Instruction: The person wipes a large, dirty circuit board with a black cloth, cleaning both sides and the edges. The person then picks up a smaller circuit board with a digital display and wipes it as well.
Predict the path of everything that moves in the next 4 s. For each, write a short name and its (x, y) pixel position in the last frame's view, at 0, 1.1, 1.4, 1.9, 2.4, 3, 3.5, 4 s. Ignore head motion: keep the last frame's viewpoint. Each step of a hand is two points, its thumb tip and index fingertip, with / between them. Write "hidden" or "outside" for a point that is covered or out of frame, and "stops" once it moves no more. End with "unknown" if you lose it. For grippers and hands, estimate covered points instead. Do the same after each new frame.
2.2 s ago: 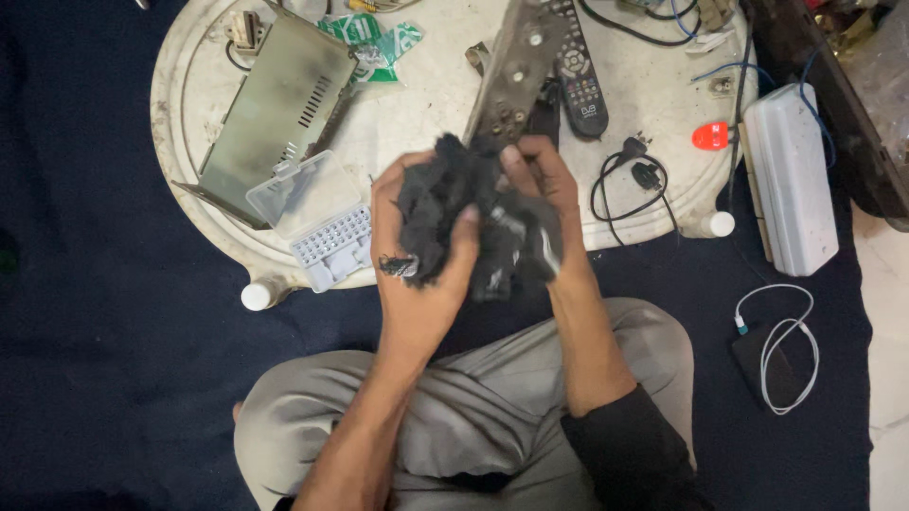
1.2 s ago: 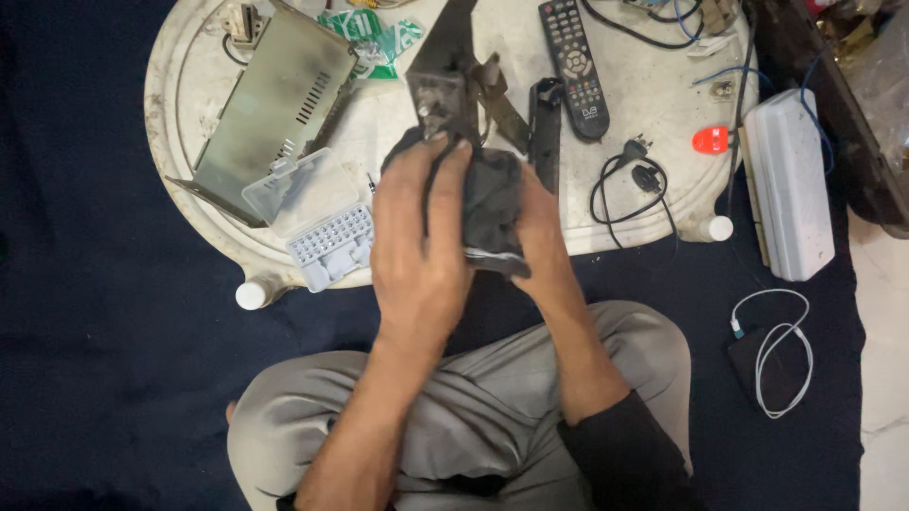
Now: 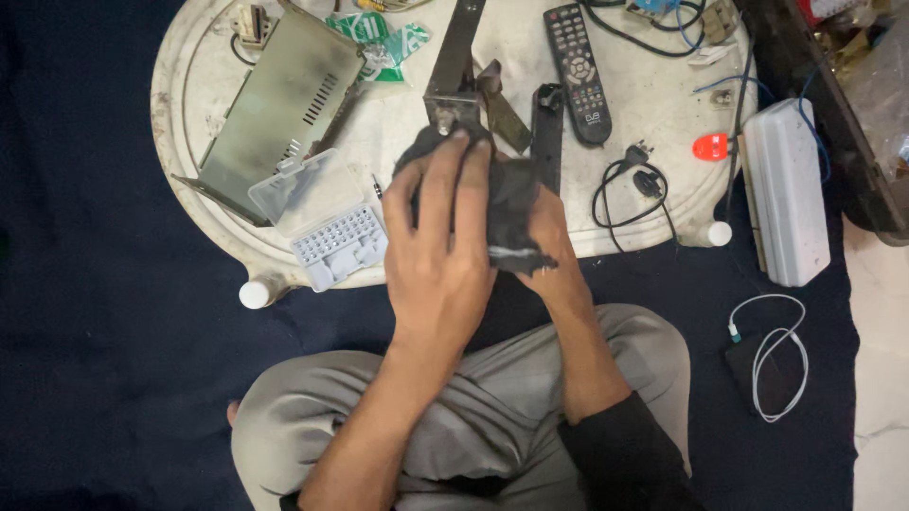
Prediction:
black cloth: (483, 196) (461, 193) (433, 199) (496, 217) (524, 240) (448, 194) (514, 217) (532, 214)
large dirty circuit board in metal tray: (457, 114) (457, 121) (467, 139) (483, 138) (511, 185) (509, 198) (530, 171) (536, 156)
left hand: (480, 211)/(479, 148) (478, 200)/(450, 140) (427, 203)/(409, 146) (495, 241)/(495, 168) (516, 244)/(538, 193) (458, 199)/(436, 134) (515, 233)/(502, 158) (511, 244)/(528, 160)
right hand: (485, 218)/(487, 177) (498, 216)/(500, 156) (492, 214)/(497, 176) (507, 216)/(521, 155) (503, 222)/(516, 179) (500, 220)/(523, 197) (524, 232)/(530, 182) (531, 218)/(536, 186)

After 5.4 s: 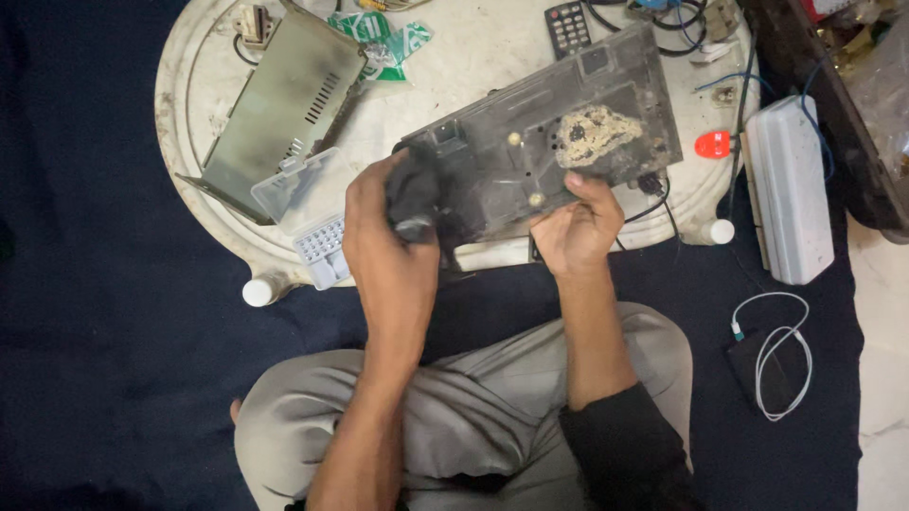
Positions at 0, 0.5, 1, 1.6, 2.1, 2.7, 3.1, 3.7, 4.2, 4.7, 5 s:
black cloth: (423, 202) (404, 217) (421, 231) (421, 222) (513, 260) (482, 242) (485, 263) (393, 225) (416, 219) (447, 226) (585, 264)
large dirty circuit board in metal tray: (537, 149) (508, 147) (487, 169) (491, 205) (488, 184) (509, 194) (510, 176) (527, 140) (558, 133) (558, 129) (545, 135)
left hand: (414, 216)/(396, 158) (427, 206)/(394, 175) (435, 212)/(421, 185) (437, 208)/(429, 177) (493, 256)/(521, 183) (455, 233)/(474, 157) (473, 248)/(479, 191) (397, 211)/(361, 179) (417, 210)/(391, 179) (440, 216)/(411, 174) (560, 280)/(582, 225)
right hand: (577, 180)/(562, 148) (552, 151)/(534, 130) (542, 162)/(508, 156) (542, 218)/(545, 166) (514, 236)/(514, 169) (534, 229)/(536, 167) (529, 199)/(557, 139) (614, 169)/(642, 125) (640, 163)/(674, 125) (658, 166)/(682, 130) (644, 162)/(667, 125)

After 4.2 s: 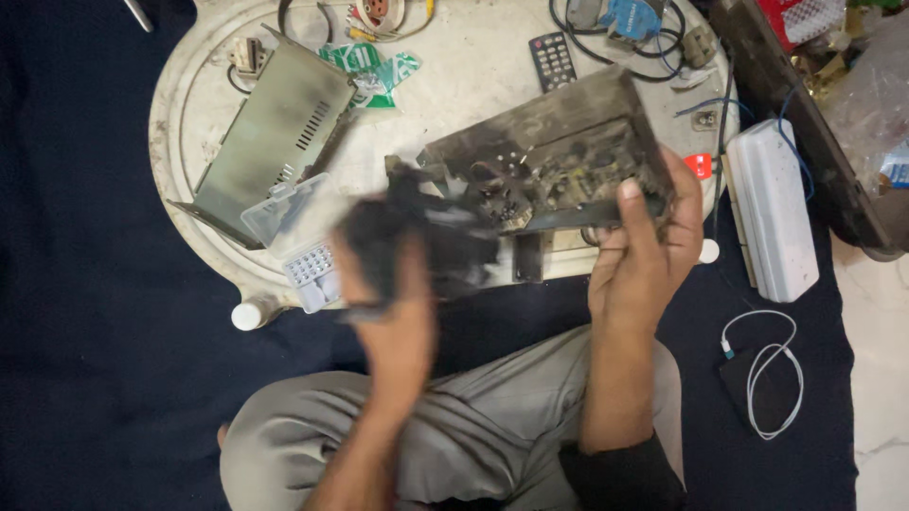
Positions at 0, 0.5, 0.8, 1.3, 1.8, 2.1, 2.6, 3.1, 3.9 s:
black cloth: (409, 244) (440, 251) (576, 287) (466, 236) (489, 215) (482, 206) (490, 210) (457, 208) (451, 195)
large dirty circuit board in metal tray: (547, 159) (547, 155) (535, 160) (526, 172) (527, 184) (538, 179) (535, 181) (517, 178) (516, 162)
left hand: (410, 236)/(384, 205) (433, 241)/(404, 199) (552, 303)/(573, 250) (485, 245)/(445, 191) (465, 213)/(471, 164) (456, 217)/(458, 168) (468, 220)/(464, 167) (442, 236)/(429, 169) (464, 223)/(423, 182)
right hand: (628, 188)/(659, 152) (645, 191)/(667, 156) (631, 187)/(652, 151) (592, 209)/(624, 166) (553, 217)/(577, 176) (559, 206)/(584, 165) (549, 208)/(571, 166) (547, 207)/(568, 166) (550, 196)/(575, 160)

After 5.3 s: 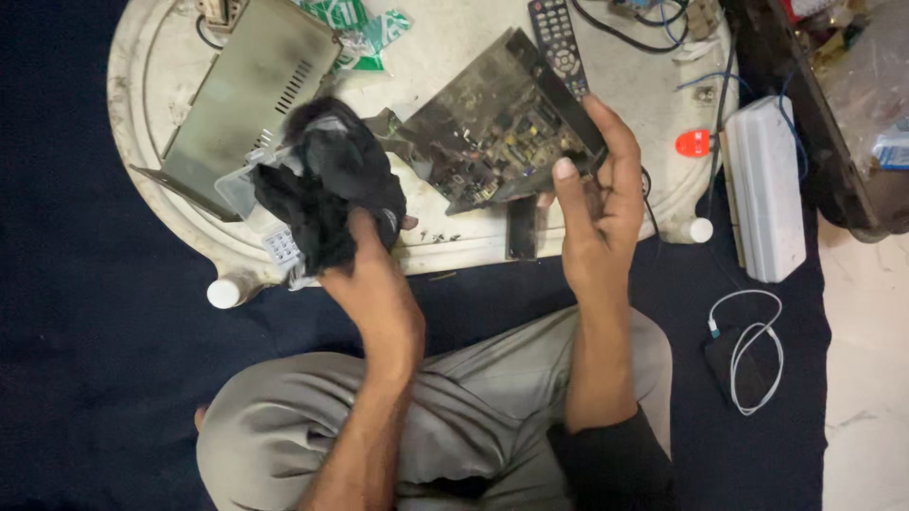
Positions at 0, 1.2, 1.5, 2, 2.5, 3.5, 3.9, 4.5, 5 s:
black cloth: (327, 185) (458, 199) (529, 223) (502, 222) (479, 210) (506, 212) (423, 205) (532, 250) (521, 236)
large dirty circuit board in metal tray: (497, 128) (499, 117) (507, 111) (505, 122) (510, 116) (506, 124) (512, 115) (510, 125) (514, 123)
left hand: (366, 200)/(362, 179) (474, 222)/(438, 183) (502, 249)/(522, 181) (499, 257)/(479, 213) (499, 221)/(481, 204) (506, 231)/(497, 181) (463, 199)/(413, 153) (499, 235)/(528, 176) (486, 235)/(518, 177)
right hand: (557, 165)/(590, 110) (557, 161)/(594, 104) (551, 162)/(599, 103) (571, 159)/(610, 107) (568, 161)/(609, 110) (571, 161)/(604, 111) (576, 153)/(611, 105) (586, 156)/(612, 108) (594, 155)/(618, 110)

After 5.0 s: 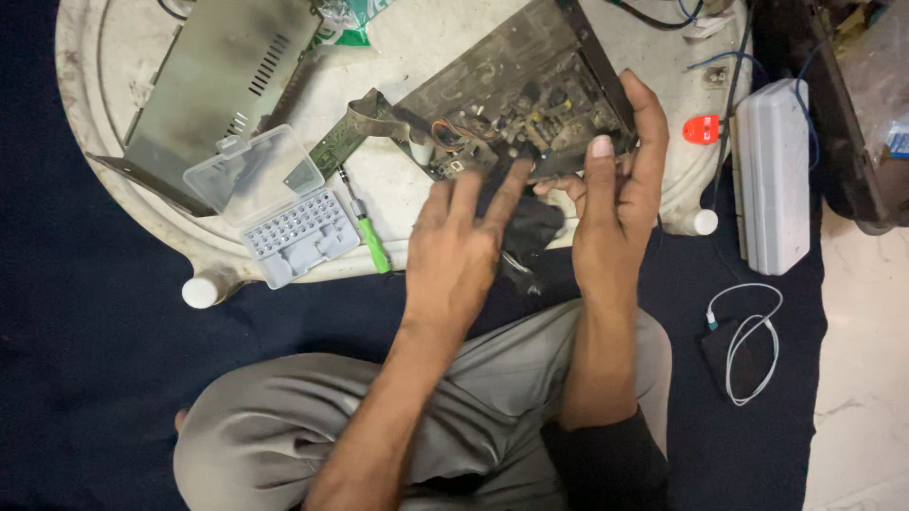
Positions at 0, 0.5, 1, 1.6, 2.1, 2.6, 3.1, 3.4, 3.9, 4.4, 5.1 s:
black cloth: (518, 224) (400, 189) (471, 174) (460, 170) (372, 178) (465, 170) (388, 180) (383, 224) (467, 213) (466, 222) (504, 286)
large dirty circuit board in metal tray: (514, 99) (517, 102) (519, 103) (513, 102) (517, 108) (532, 101) (544, 88) (535, 93) (510, 102) (496, 99) (486, 104)
left hand: (481, 223)/(517, 160) (436, 183)/(414, 155) (455, 208)/(455, 144) (429, 198)/(426, 141) (376, 186)/(306, 176) (457, 218)/(449, 160) (374, 195)/(367, 171) (361, 230)/(375, 215) (458, 209)/(450, 189) (466, 225)/(470, 227) (502, 306)/(491, 291)
right hand: (602, 138)/(630, 87) (600, 138)/(632, 85) (595, 145)/(622, 91) (590, 142)/(624, 91) (607, 141)/(631, 87) (619, 147)/(646, 95) (660, 137)/(686, 92) (655, 141)/(671, 91) (627, 144)/(619, 129) (607, 142)/(590, 135) (611, 139)/(591, 126)

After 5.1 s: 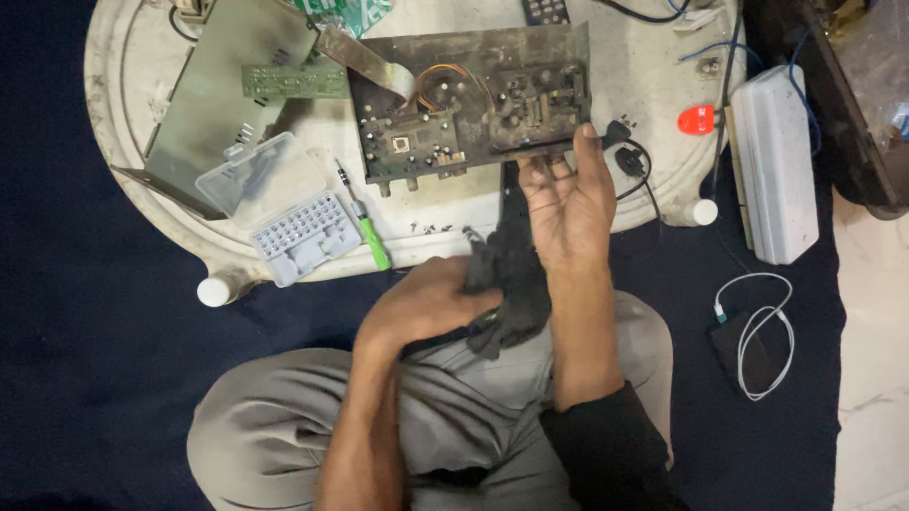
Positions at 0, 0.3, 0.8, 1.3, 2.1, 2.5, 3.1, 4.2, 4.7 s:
black cloth: (504, 284) (502, 229) (518, 199) (577, 171) (631, 168) stops
large dirty circuit board in metal tray: (469, 105) (465, 109) (440, 119) (456, 120) (462, 124) (461, 121) (459, 129) (466, 127) (468, 128)
left hand: (492, 299)/(484, 286) (506, 231)/(505, 239) (535, 243)/(532, 262) (604, 190)/(566, 176) (504, 161)/(503, 157) (375, 177)/(346, 164) (378, 191)/(368, 168) (380, 181)/(372, 170) (382, 170)/(372, 164)
right hand: (590, 132)/(573, 122) (574, 125)/(551, 124) (566, 120)/(540, 110) (576, 134)/(545, 109) (561, 144)/(552, 124) (569, 143)/(558, 125) (508, 158)/(557, 132) (485, 174)/(507, 160) (492, 183)/(507, 178)

